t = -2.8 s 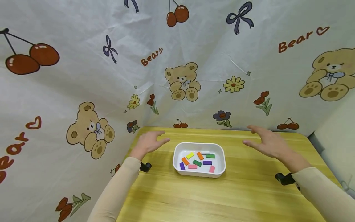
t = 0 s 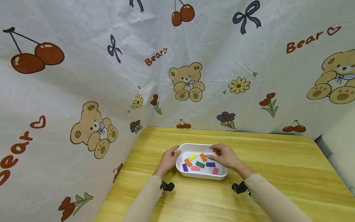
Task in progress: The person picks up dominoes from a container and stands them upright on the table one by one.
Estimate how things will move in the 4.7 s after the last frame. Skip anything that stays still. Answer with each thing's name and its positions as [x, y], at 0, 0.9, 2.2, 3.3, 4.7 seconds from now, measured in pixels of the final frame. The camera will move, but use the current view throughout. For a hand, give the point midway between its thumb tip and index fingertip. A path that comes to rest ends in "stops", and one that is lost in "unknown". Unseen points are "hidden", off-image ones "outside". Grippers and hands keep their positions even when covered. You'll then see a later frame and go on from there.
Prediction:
purple domino: [211, 164] [211, 164] hidden [208, 156] [219, 149]
right hand: [212, 154] [207, 160] [209, 168] [207, 159] [221, 151]

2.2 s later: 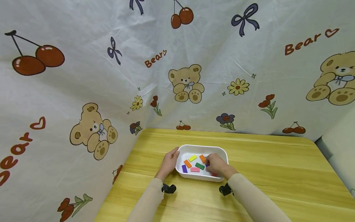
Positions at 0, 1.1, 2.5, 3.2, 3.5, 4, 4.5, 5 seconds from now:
purple domino: hidden [207, 157] [219, 150] [223, 151] [225, 150] [228, 150] [231, 151] [231, 154]
right hand: [208, 169] [207, 160] [220, 152] [225, 153] [226, 153] [229, 152] [231, 153] [233, 156]

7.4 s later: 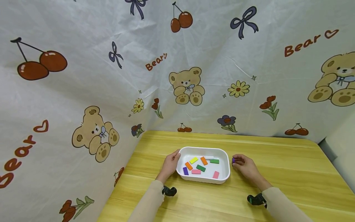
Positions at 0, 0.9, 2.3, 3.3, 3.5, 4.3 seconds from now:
right hand: [236, 162] [238, 160] [227, 156] [215, 162] [215, 164] [214, 171]

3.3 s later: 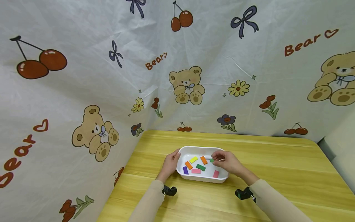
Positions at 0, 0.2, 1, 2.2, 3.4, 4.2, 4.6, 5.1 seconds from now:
pink domino: [216, 174] [216, 174] [216, 174] [216, 174] hidden [209, 160] [210, 160] [212, 159]
right hand: [215, 161] [215, 164] [214, 170] [216, 175] [212, 172] [210, 163] [211, 162] [213, 162]

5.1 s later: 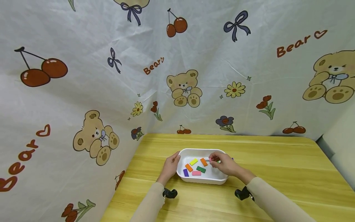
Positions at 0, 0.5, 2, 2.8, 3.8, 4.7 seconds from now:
pink domino: [210, 159] [217, 158] [234, 152] [238, 155] [236, 160] [236, 161]
right hand: [212, 163] [218, 161] [236, 154] [240, 156] [239, 162] [239, 162]

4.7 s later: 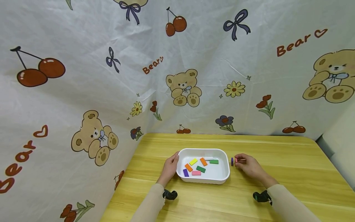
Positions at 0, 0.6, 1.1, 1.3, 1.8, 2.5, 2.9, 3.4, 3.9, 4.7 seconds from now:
right hand: [238, 162] [240, 153] [233, 152] [230, 153] [222, 154] [214, 155] [212, 157] [211, 157] [213, 160] [213, 165]

